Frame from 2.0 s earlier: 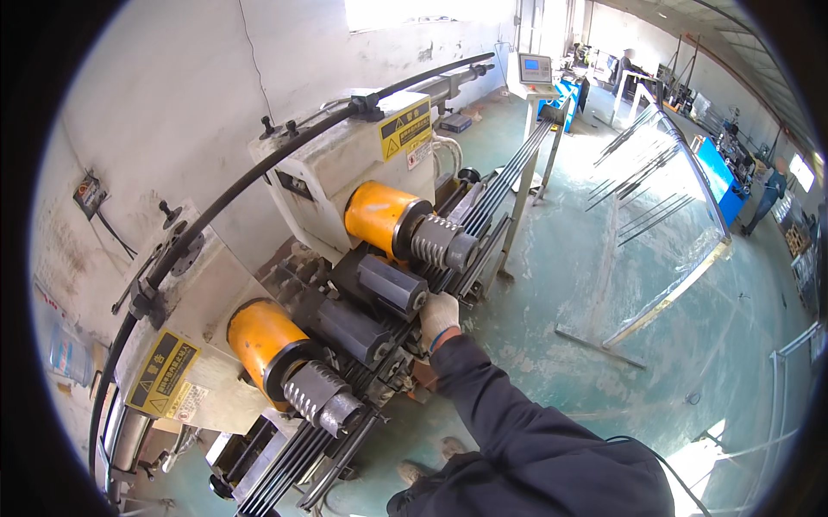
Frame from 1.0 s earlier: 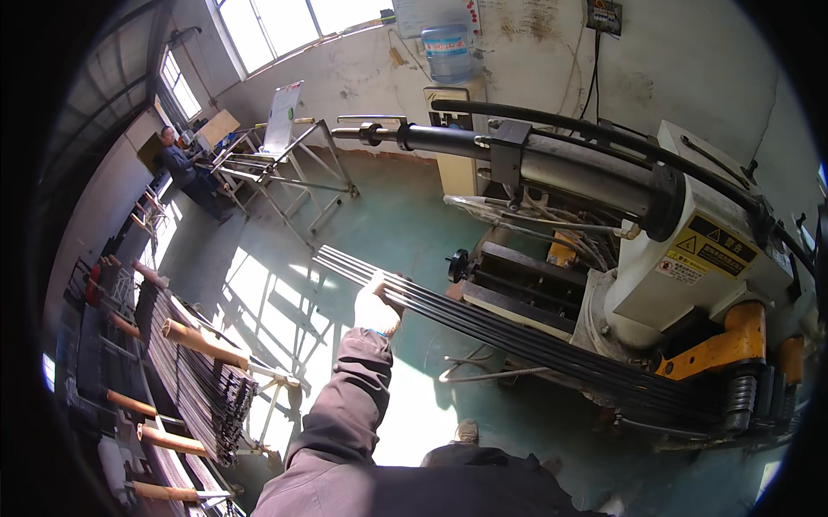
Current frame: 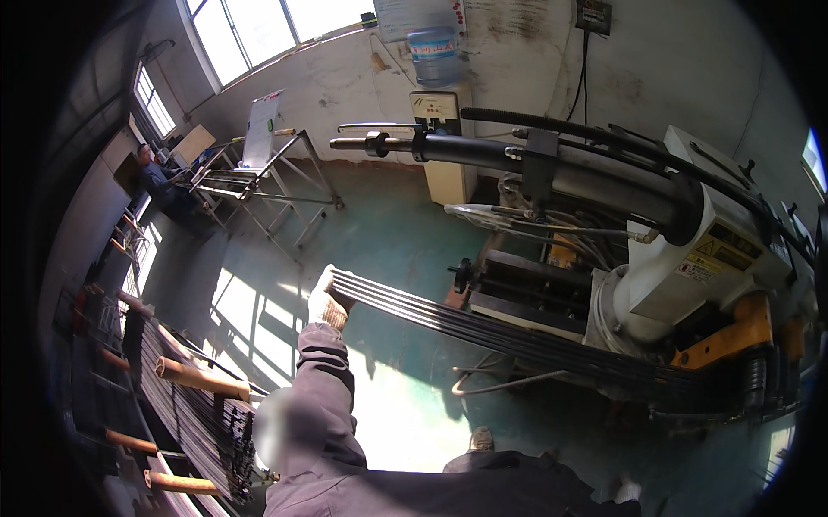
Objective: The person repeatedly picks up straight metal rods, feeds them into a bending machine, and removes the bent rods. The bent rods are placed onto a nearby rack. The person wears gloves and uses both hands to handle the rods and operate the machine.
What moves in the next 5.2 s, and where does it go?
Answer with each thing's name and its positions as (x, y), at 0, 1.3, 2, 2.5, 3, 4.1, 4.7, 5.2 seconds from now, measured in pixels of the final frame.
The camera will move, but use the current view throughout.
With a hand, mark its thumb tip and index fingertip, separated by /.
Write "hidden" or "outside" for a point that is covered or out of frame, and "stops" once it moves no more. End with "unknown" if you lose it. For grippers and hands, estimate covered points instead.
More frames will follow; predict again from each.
bundle of dark metal rods: (569, 357) (581, 413) (581, 413) (581, 413) (697, 350) (760, 366) stops
left hand: (327, 270)/(334, 267) (525, 401)/(527, 404) (575, 403)/(570, 405) (567, 382)/(570, 368) (609, 299)/(611, 282) unknown
right hand: (626, 472)/(623, 473) (655, 454)/(652, 456) (667, 474)/(661, 481) (753, 400)/(750, 397) (771, 372)/(763, 368) unknown

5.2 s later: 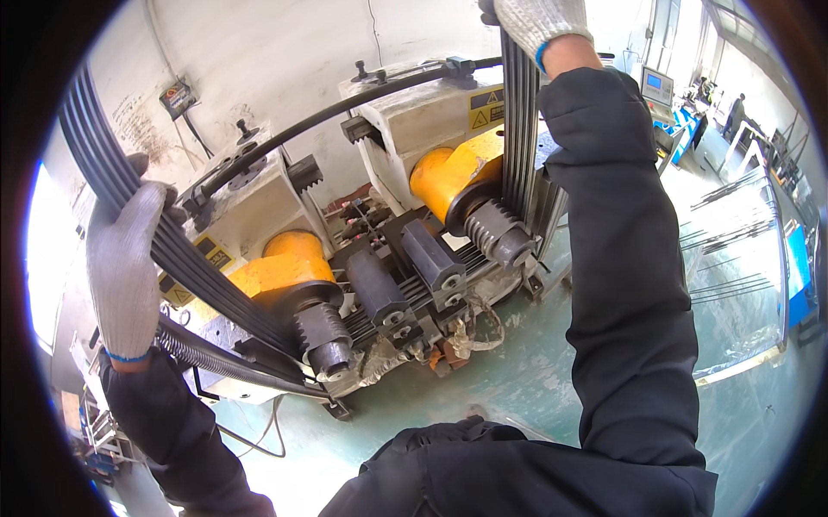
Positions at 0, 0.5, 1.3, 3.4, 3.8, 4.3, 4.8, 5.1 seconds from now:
bundle of dark metal rods: (413, 290) (413, 292) (415, 301) (343, 329) (547, 321) (715, 364) (775, 279) (782, 264)
left hand: (148, 185)/(146, 170) (132, 173)/(137, 165) (144, 244)/(148, 221) outside (562, 477)/(561, 482) (551, 472)/(551, 475) (622, 468)/(620, 463) (620, 481)/(617, 479)
right hand: outside outside (546, 235)/(555, 222) (686, 420)/(686, 395) (749, 398)/(748, 390) (778, 395)/(779, 385) (795, 298)/(795, 294) (798, 280)/(799, 279)

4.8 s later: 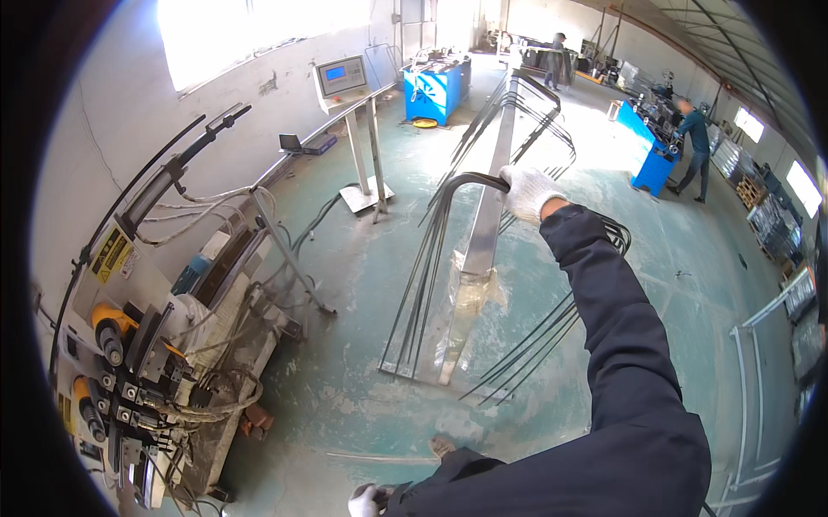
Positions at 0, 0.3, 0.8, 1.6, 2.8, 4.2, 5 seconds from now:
bundle of dark metal rods: (498, 184) (519, 156) hidden hidden hidden hidden hidden
left hand: (374, 493)/(373, 487) (371, 508)/(367, 506) outside outside unknown
right hand: (502, 192)/(506, 185) (539, 156)/(544, 153) (455, 397)/(458, 389) outside/(356, 510) unknown

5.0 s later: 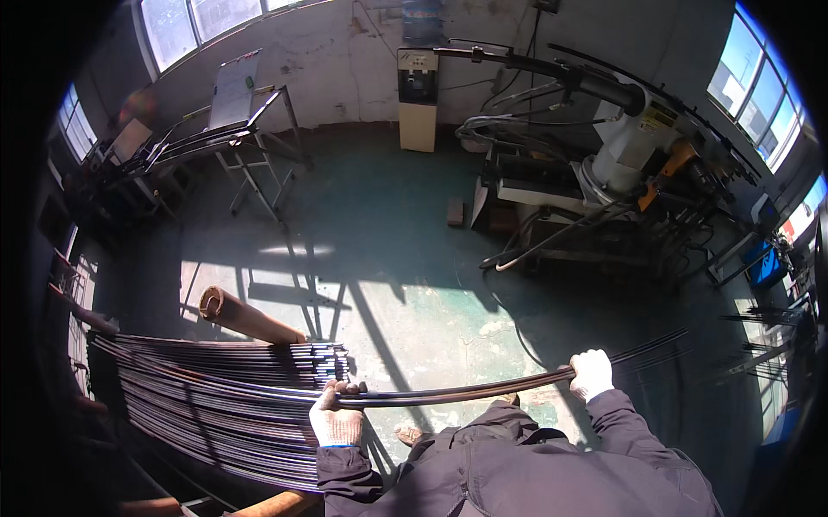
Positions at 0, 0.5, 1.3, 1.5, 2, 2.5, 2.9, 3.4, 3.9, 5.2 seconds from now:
bundle of dark metal rods: (420, 397) (559, 285) (676, 220) (683, 210) (692, 202) (687, 204) (681, 206) (683, 205) (687, 206) (605, 191)
left hand: (325, 391)/(327, 388) (526, 236)/(518, 224) (566, 130)/(571, 135) (574, 137)/(578, 141) (616, 153)/(611, 156) (615, 162)/(610, 166) (638, 163)/(637, 168) (625, 158)/(622, 160) (633, 163)/(634, 165) (447, 145)/(447, 144)
right hand: (569, 380)/(571, 377) (648, 298)/(648, 290) (703, 219)/(698, 222) (710, 209)/(706, 209) (713, 202)/(707, 199) (710, 198)/(704, 197) (697, 204)/(696, 204) (704, 202)/(698, 197) (707, 201)/(700, 200) (655, 297)/(657, 298)

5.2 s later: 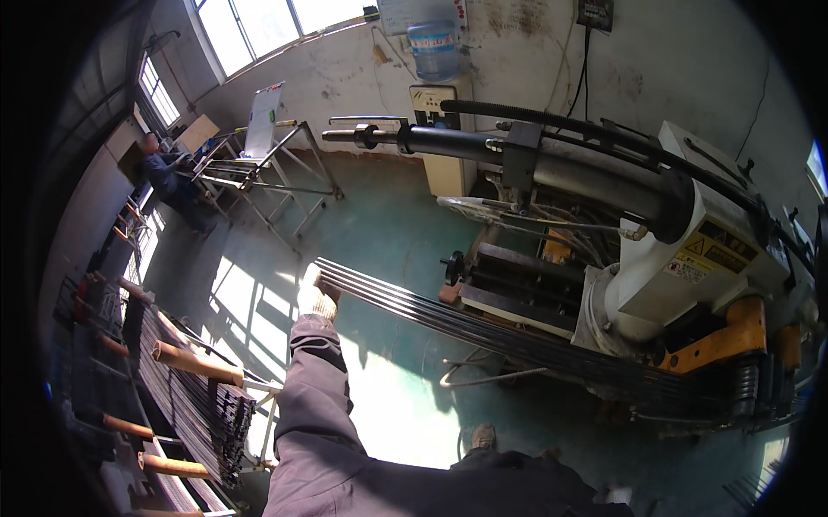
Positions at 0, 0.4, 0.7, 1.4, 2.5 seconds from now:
bundle of dark metal rods: (556, 354) (559, 355) (609, 373) (580, 404) (580, 404)
left hand: (311, 267)/(317, 263) (315, 263)/(317, 255) (304, 253)/(319, 250) (525, 394)/(522, 396) (564, 354)/(567, 340)
right hand: (606, 484)/(609, 485) (612, 482)/(609, 487) (606, 481)/(605, 480) (638, 451)/(639, 453) (760, 395)/(754, 387)

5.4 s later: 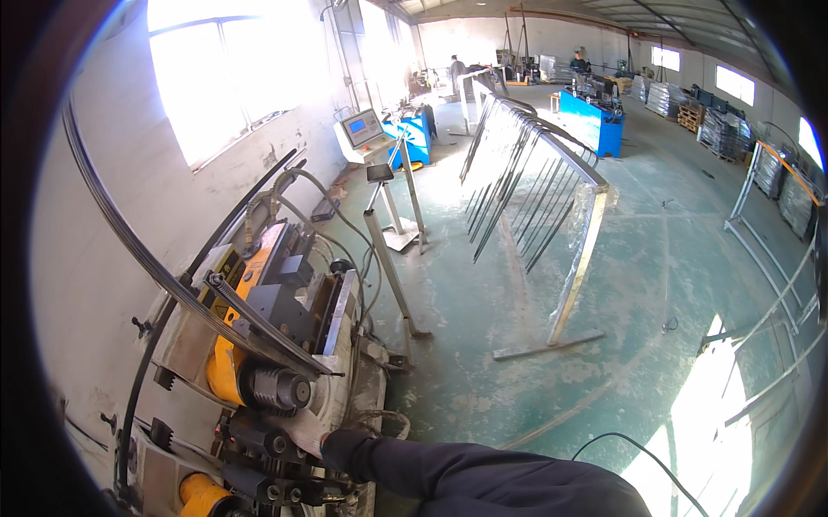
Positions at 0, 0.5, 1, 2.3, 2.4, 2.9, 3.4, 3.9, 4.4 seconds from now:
bundle of dark metal rods: (278, 420) (276, 426) (296, 469) (331, 495) (389, 486) (584, 291) (588, 166) (569, 133) (583, 227)
right hand: (270, 420)/(271, 417) (270, 421)/(272, 414) (289, 433)/(287, 432) (313, 449)/(306, 444) (374, 427)/(372, 427) (609, 237)/(611, 243) (600, 167)/(602, 167) (565, 135)/(570, 130) (577, 192)/(573, 183)

